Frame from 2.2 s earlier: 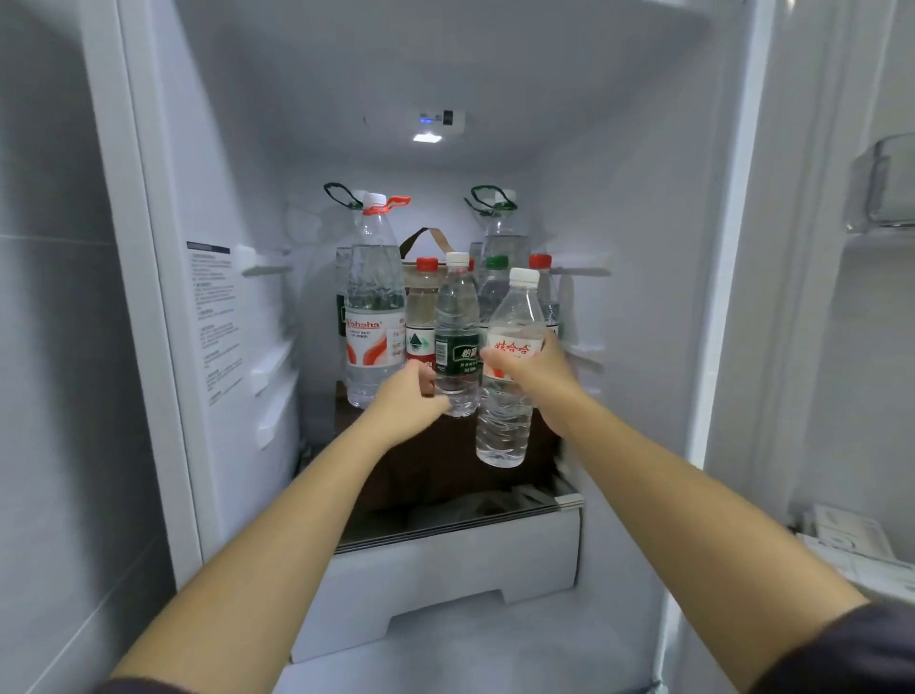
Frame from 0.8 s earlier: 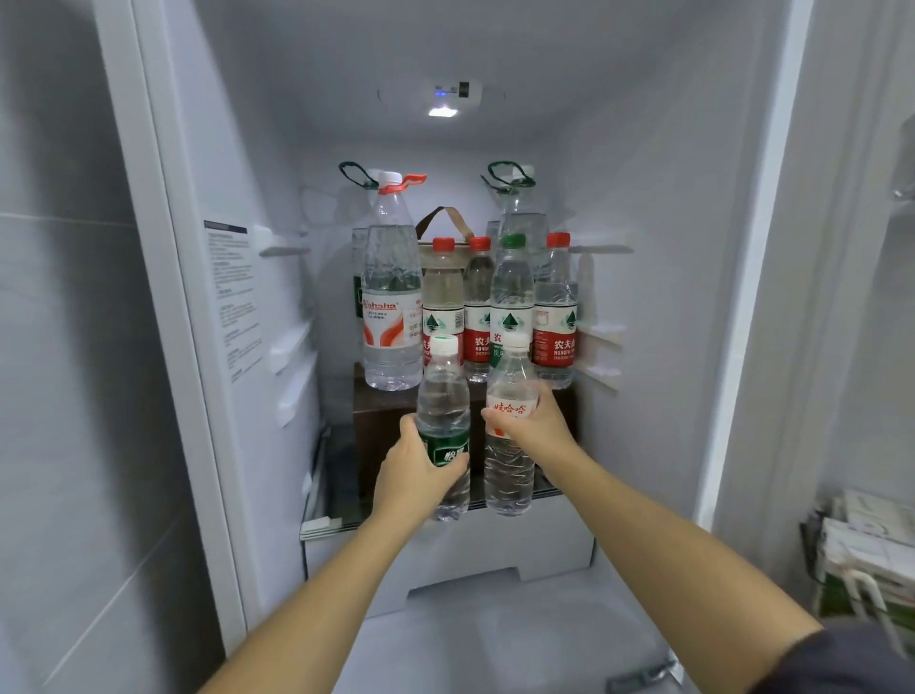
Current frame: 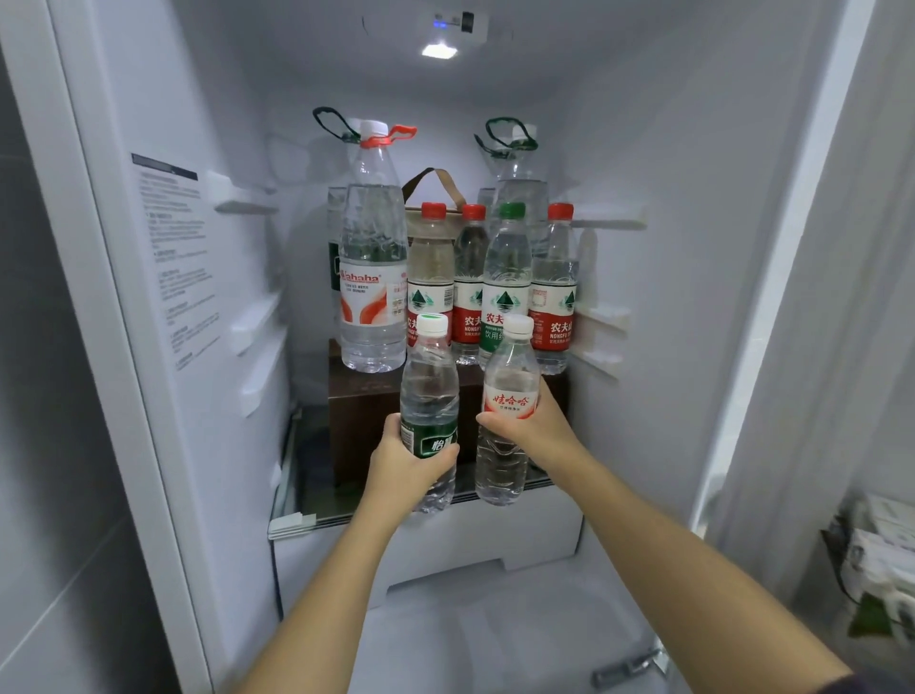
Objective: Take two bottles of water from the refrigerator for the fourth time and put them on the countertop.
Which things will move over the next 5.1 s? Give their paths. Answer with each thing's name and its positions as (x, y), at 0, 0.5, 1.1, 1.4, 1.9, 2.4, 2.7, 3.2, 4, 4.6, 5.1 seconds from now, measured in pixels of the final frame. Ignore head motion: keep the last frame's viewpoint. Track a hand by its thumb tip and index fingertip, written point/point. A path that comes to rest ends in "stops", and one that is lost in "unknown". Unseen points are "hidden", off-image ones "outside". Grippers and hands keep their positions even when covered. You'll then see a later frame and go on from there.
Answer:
small water bottle with white cap and dark green label: (429, 418) (451, 451) outside hidden hidden hidden hidden hidden hidden hidden hidden
small water bottle with white cap and red-white label: (508, 412) (554, 447) outside hidden hidden hidden hidden hidden hidden hidden hidden
left hand: (457, 446)/(425, 420) (488, 494)/(453, 453) outside unknown
right hand: (474, 419)/(499, 376) (515, 456)/(549, 412) outside unknown

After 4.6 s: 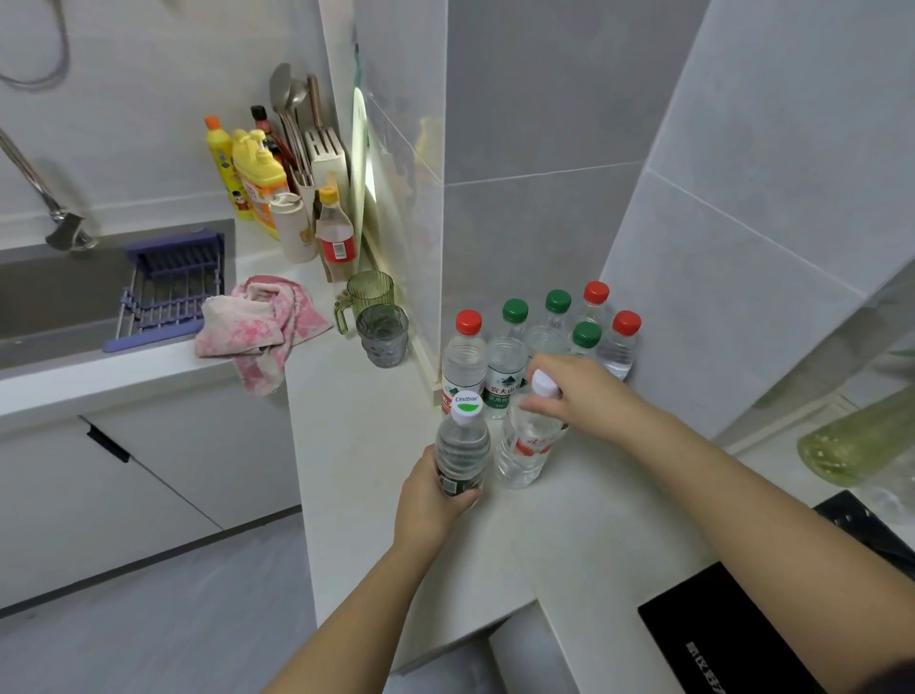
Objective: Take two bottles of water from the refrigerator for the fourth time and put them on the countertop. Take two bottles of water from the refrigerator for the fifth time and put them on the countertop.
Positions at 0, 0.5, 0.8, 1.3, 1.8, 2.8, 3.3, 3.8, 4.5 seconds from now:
small water bottle with white cap and dark green label: (462, 451) (485, 404) (484, 402) (481, 418) (481, 418) hidden hidden hidden hidden
small water bottle with white cap and red-white label: (528, 434) (530, 393) (533, 393) hidden hidden hidden hidden hidden hidden
left hand: (481, 495)/(458, 455) (503, 439)/(470, 408) (505, 442)/(471, 418) (420, 495)/(352, 434) unknown
right hand: (517, 402)/(536, 388) (519, 363)/(526, 338) (518, 359)/(527, 335) (468, 388)/(471, 329) outside unknown

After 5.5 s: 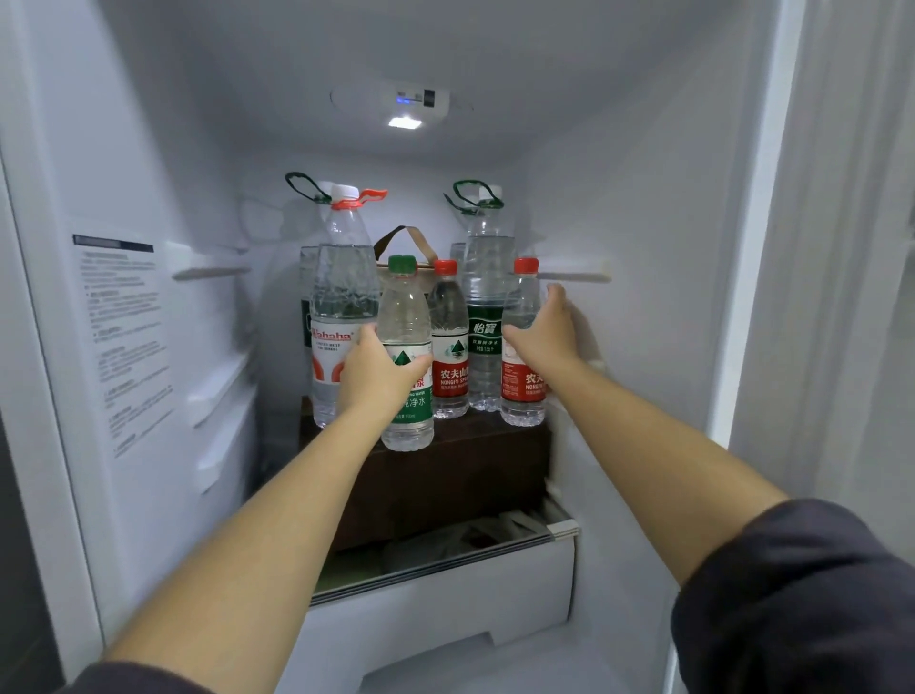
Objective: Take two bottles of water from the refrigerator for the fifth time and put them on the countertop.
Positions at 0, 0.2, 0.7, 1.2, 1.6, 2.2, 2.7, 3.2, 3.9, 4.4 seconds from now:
small water bottle with green cap and green-white label: (405, 356) (406, 356) (406, 357) (405, 357) (413, 375) (610, 666) hidden hidden hidden hidden
small water bottle with red cap and red-white label: (523, 345) (521, 344) (490, 353) (490, 353) (516, 382) (859, 642) hidden hidden hidden hidden
left hand: (429, 351)/(381, 326) (429, 351)/(380, 324) (431, 352)/(385, 329) (431, 364)/(396, 344) (451, 383)/(411, 358) outside/(604, 639) unknown
right hand: (504, 329)/(550, 285) (496, 330)/(533, 304) (463, 337)/(502, 301) (461, 377)/(475, 352) (479, 415)/(513, 377) outside/(875, 666) unknown

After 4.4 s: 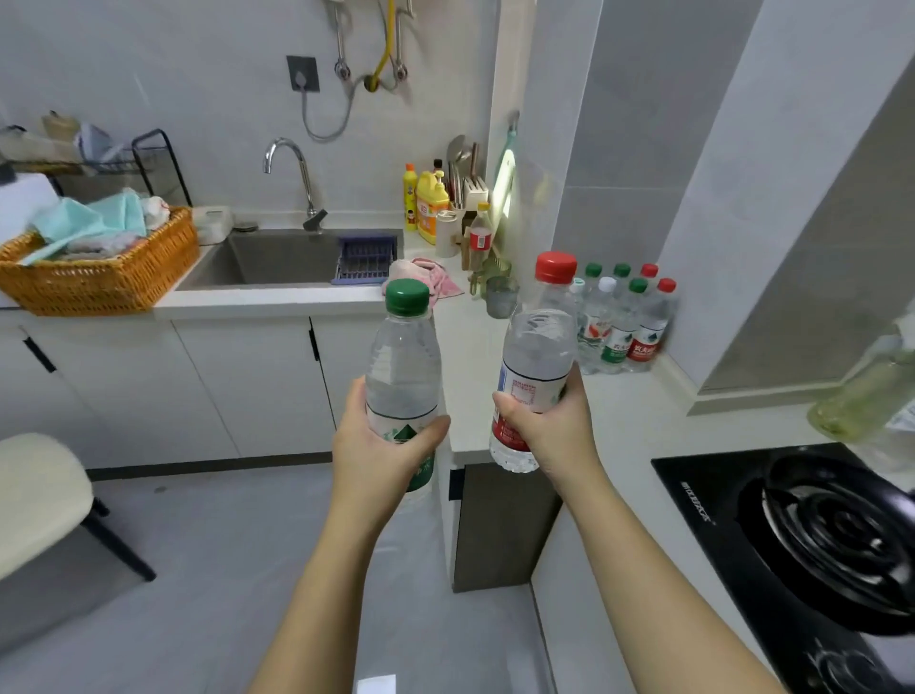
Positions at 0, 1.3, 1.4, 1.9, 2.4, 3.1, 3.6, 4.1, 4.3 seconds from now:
small water bottle with green cap and green-white label: (403, 389) (524, 361) (525, 364) (526, 380) (575, 369) (619, 368) (635, 363) stops
small water bottle with red cap and red-white label: (535, 366) (586, 357) (585, 360) (587, 369) (616, 356) (660, 348) (673, 349) stops
left hand: (449, 421)/(408, 381) (541, 377)/(524, 355) (541, 381)/(524, 357) (537, 401)/(525, 376) (577, 391)/(571, 368) (612, 390)/(601, 371) (626, 383)/(612, 366) (628, 381)/(609, 372) (630, 379)/(609, 372)
right hand: (491, 396)/(528, 354) (566, 388)/(582, 376) (565, 391)/(582, 379) (561, 403)/(580, 397) (589, 384)/(606, 383) (630, 382)/(646, 367) (640, 380)/(669, 381) stops

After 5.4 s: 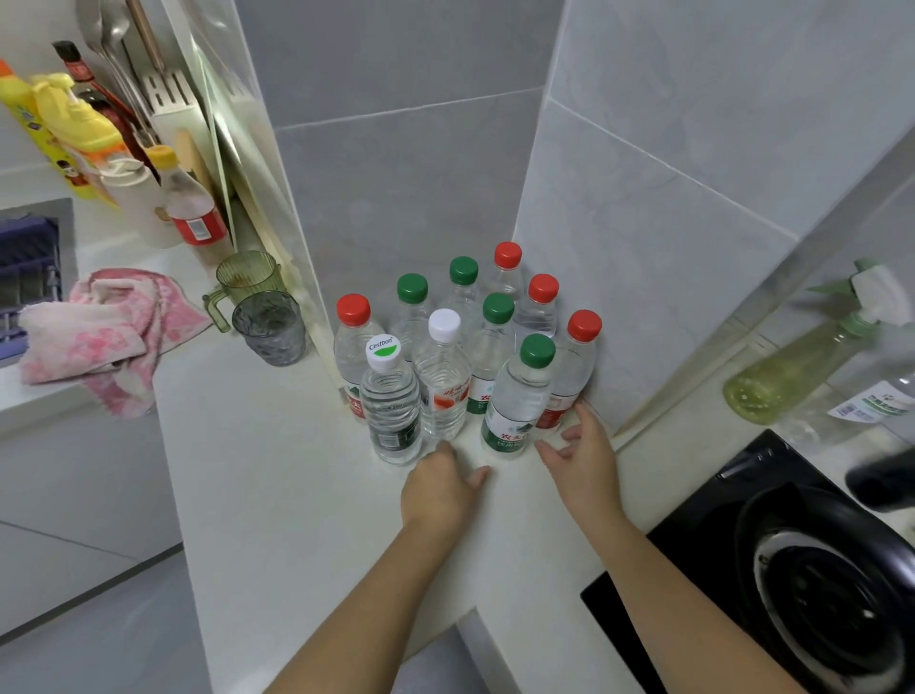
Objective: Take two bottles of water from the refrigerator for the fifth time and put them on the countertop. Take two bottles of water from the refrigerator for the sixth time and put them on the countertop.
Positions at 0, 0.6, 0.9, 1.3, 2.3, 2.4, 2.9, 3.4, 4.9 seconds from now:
small water bottle with green cap and green-white label: (518, 398) (521, 392) (520, 394) (521, 395) (558, 524) (558, 524) hidden hidden hidden
left hand: (486, 464)/(449, 458) (406, 448)/(371, 459) (410, 449)/(348, 385) (409, 452)/(342, 386) outside outside unknown
right hand: (536, 445)/(567, 405) (501, 448)/(526, 445) (501, 447)/(526, 444) (494, 452)/(525, 447) outside outside unknown

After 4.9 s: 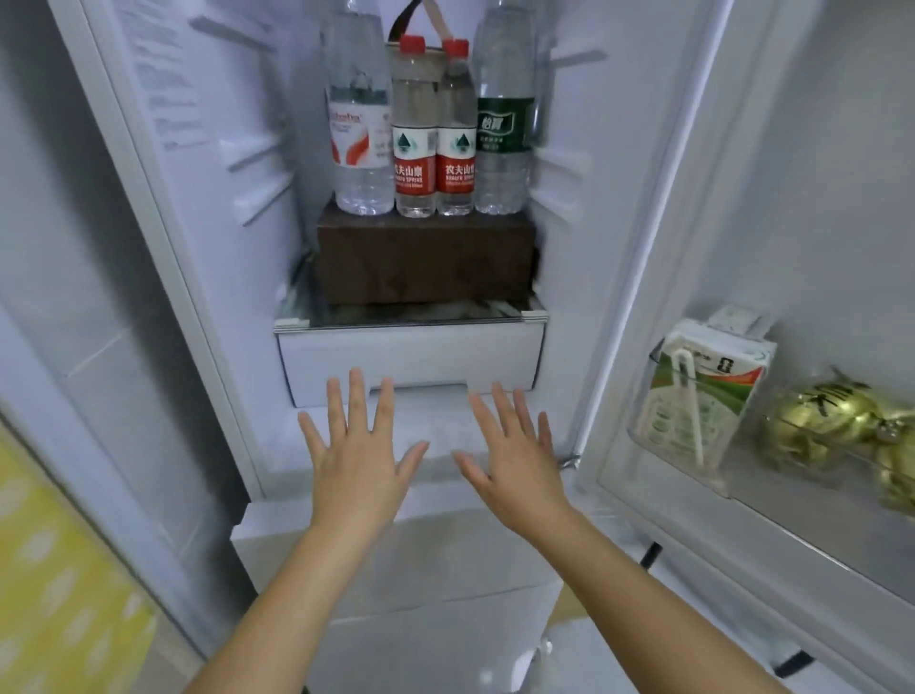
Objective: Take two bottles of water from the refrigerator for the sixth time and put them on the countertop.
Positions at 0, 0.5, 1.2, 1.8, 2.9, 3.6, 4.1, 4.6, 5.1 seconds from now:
small water bottle with red cap and red-white label: (415, 132) (415, 132) (418, 140) (367, 121) (360, 148) (359, 147) (371, 146) (386, 177) (443, 247)
small water bottle with red cap and red-white label: (456, 132) (456, 132) (456, 132) (456, 132) (448, 131) (440, 147) (443, 145) (475, 189) (576, 246)
left hand: (424, 434)/(381, 374) (425, 226)/(396, 170) (430, 68)/(421, 41) (377, 3)/outside (358, 34)/(337, 29) (366, 57)/(351, 52) (383, 148)/(358, 132) (403, 186)/(378, 163) (468, 281)/(436, 235)
right hand: (458, 447)/(476, 388) (446, 243)/(470, 199) (450, 246)/(469, 201) (448, 250)/(469, 205) (436, 42)/(459, 29) (413, 100)/(445, 84) (411, 158)/(433, 141) (436, 207)/(463, 183) (512, 282)/(545, 243)

